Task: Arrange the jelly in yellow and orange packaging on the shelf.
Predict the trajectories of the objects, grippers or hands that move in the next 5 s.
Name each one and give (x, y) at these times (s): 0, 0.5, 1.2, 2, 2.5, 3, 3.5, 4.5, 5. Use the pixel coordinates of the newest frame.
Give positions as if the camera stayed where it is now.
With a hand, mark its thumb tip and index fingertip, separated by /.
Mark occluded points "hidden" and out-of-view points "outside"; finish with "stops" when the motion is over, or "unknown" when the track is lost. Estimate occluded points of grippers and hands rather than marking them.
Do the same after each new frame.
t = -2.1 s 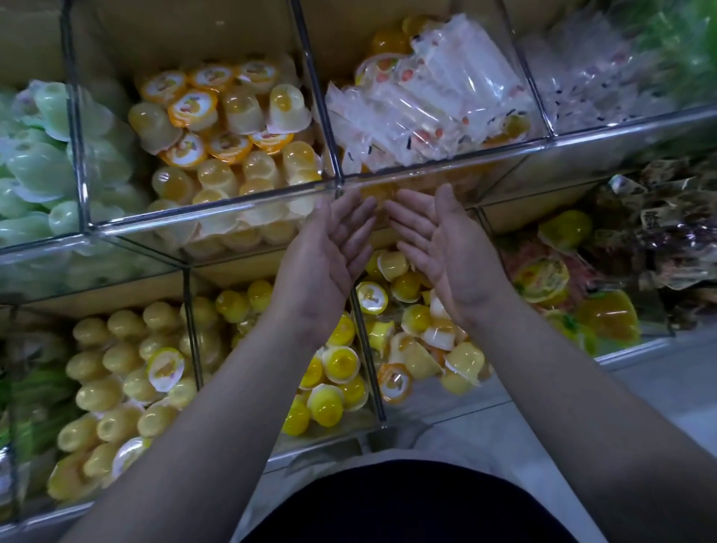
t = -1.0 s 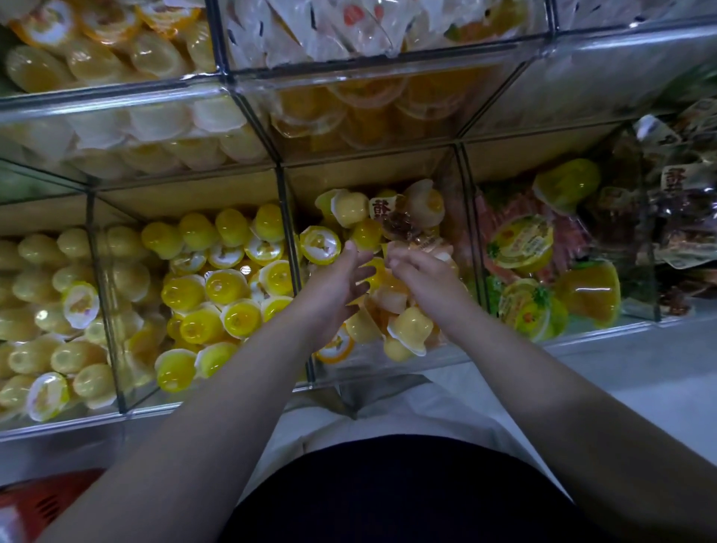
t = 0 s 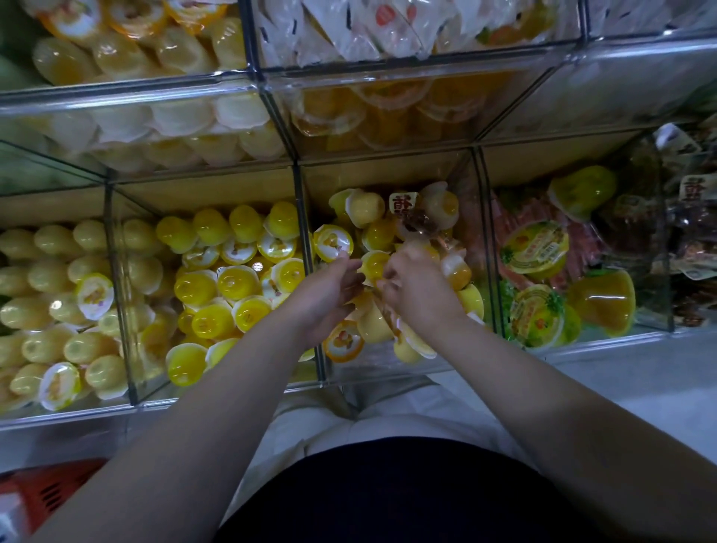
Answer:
orange-lidded jelly cup: hidden (361, 254) (232, 189) outside outside outside (119, 6) (119, 20) (123, 40)
left hand: (348, 253)/(363, 262) (346, 255)/(362, 240) (204, 183)/(219, 160) outside outside outside outside (111, 22)/(110, 17) (126, 50)/(137, 43)
right hand: (385, 279)/(387, 273) (371, 238)/(369, 232) (251, 165)/(236, 156) outside outside outside outside (130, 13)/(136, 7) (129, 33)/(129, 17)

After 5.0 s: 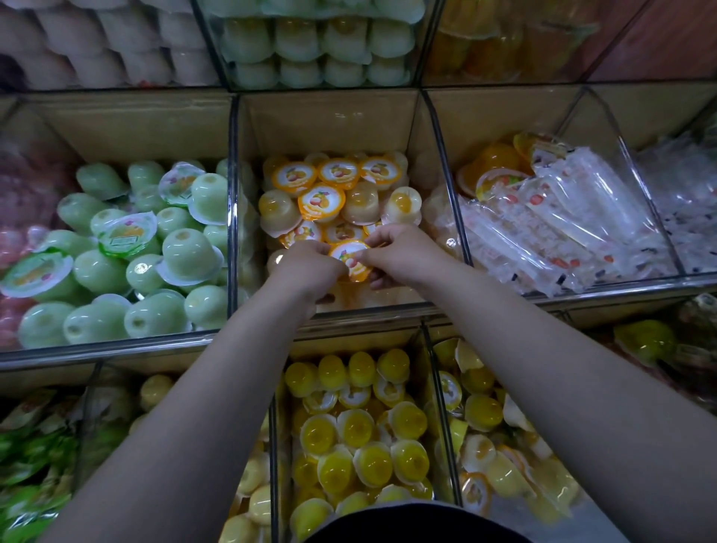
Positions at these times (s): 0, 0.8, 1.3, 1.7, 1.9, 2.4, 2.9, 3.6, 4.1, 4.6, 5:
orange-lidded jelly cup: (352, 260) (353, 262) (351, 248) (352, 234) (357, 228) (351, 218) (363, 217) (351, 218) (354, 220) (356, 226) (356, 226)
left hand: (346, 263)/(343, 253) (343, 246)/(329, 264) (330, 220)/(326, 246) (328, 217)/(331, 239) (331, 219)/(340, 235) (336, 230)/(344, 227) (337, 213)/(353, 231) (323, 221)/(332, 213) (326, 224)/(341, 230) (320, 199)/(344, 192) (361, 211)/(392, 202)
right hand: (354, 255)/(359, 246) (367, 304)/(355, 273) (369, 301)/(357, 267) (351, 287)/(364, 275) (359, 230)/(374, 235) (360, 256)/(361, 203) (372, 230)/(375, 198) (352, 267)/(369, 203) (365, 231)/(366, 199) (403, 183)/(378, 185) (464, 214)/(417, 210)

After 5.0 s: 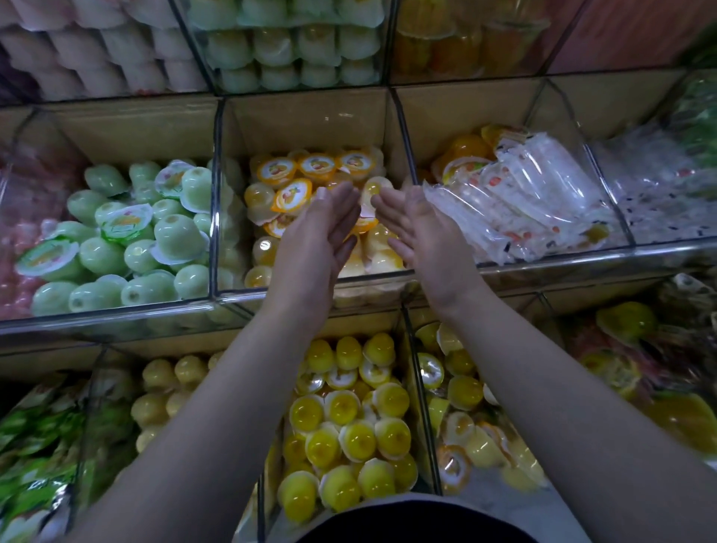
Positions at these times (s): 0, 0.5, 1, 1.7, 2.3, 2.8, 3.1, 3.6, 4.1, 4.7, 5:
orange-lidded jelly cup: hidden (503, 389) (503, 389) (503, 389) (503, 389) (503, 389) (493, 400) (475, 376) (440, 359) (396, 296) (373, 243)
left hand: (321, 189)/(352, 183) (406, 236)/(422, 218) (468, 296)/(490, 278) (476, 335)/(489, 333) (479, 348)/(479, 359) (479, 359)/(492, 371) (475, 370)/(499, 383) (476, 361)/(468, 356) (447, 346)/(458, 352) (379, 278)/(392, 279) (349, 223)/(354, 228)
right hand: (407, 185)/(375, 189) (513, 241)/(456, 232) (564, 290)/(502, 281) (551, 328)/(517, 337) (521, 343)/(504, 356) (505, 353)/(504, 358) (509, 354)/(493, 369) (485, 362)/(472, 363) (460, 328)/(451, 347) (410, 279)/(395, 282) (393, 236)/(384, 238)

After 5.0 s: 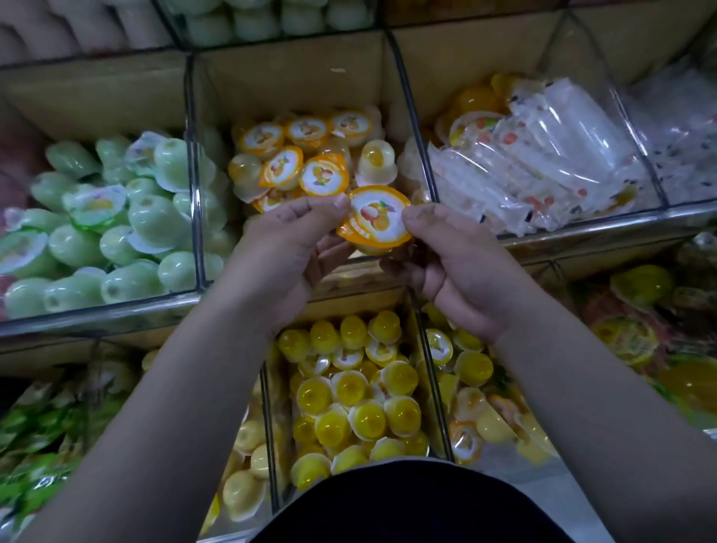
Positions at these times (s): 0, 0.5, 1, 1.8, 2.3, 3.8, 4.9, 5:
orange-lidded jelly cup: (324, 176) (324, 176) (324, 176) hidden hidden (298, 220) (332, 215) (332, 215)
orange-lidded jelly cup: (375, 218) (362, 154) (367, 172) (362, 166) (371, 173) (356, 189) (374, 212) (374, 212)
left hand: (347, 197)/(353, 202) (337, 159)/(339, 155) (330, 165)/(336, 151) (325, 145)/(340, 133) (309, 138)/(348, 134) (302, 224)/(289, 205) (323, 163)/(326, 137) (307, 146)/(321, 123)
right hand: (399, 209)/(388, 211) (360, 157)/(373, 151) (360, 168)/(387, 157) (359, 176)/(358, 158) (399, 123)/(369, 129) (339, 184)/(350, 160) (352, 164)/(347, 161) (367, 149)/(352, 146)

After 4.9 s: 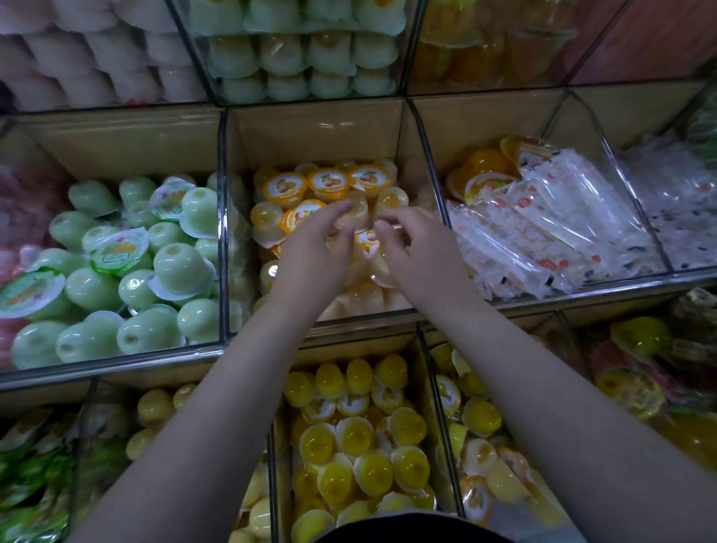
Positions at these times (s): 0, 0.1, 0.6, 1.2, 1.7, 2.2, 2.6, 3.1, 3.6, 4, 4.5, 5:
orange-lidded jelly cup: hidden hidden hidden hidden (549, 445) (549, 445) (549, 445) (529, 429) (505, 420) (475, 412) (425, 364) (329, 265)
left hand: (350, 220)/(352, 195) (338, 206)/(351, 184) (376, 233)/(407, 213) (466, 320)/(514, 301) (487, 359)/(521, 347) (499, 380)/(528, 384) (506, 390)/(522, 402) (501, 389)/(513, 388) (484, 405)/(491, 390) (432, 372)/(470, 391) (409, 323)/(436, 340) (354, 261)/(316, 216)
right hand: (378, 223)/(372, 218) (396, 212)/(379, 206) (526, 236)/(461, 221) (615, 321)/(540, 304) (583, 347)/(542, 348) (556, 381)/(526, 391) (535, 395)/(515, 407) (520, 426)/(516, 401) (496, 411)/(499, 397) (478, 386)/(485, 391) (434, 335)/(442, 338) (363, 268)/(352, 258)

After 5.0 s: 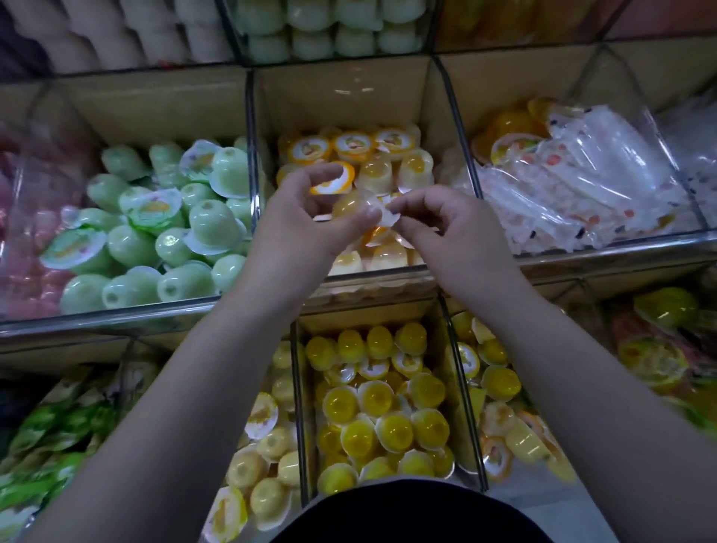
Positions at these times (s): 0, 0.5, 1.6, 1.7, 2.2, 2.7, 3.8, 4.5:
orange-lidded jelly cup: (361, 213) (344, 224) (319, 230) stops
left hand: (387, 206)/(347, 167) (345, 237)/(350, 203) (335, 221)/(353, 192) (354, 244)/(376, 214) (433, 292)/(467, 278) (473, 312)/(499, 298) (488, 376)/(493, 385) (497, 388)/(520, 396)
right hand: (392, 219)/(384, 206) (360, 228)/(339, 214) (434, 227)/(399, 203) (460, 245)/(418, 222) (545, 293)/(502, 285) (566, 308)/(529, 302) (511, 392)/(503, 402) (508, 428)/(495, 399)

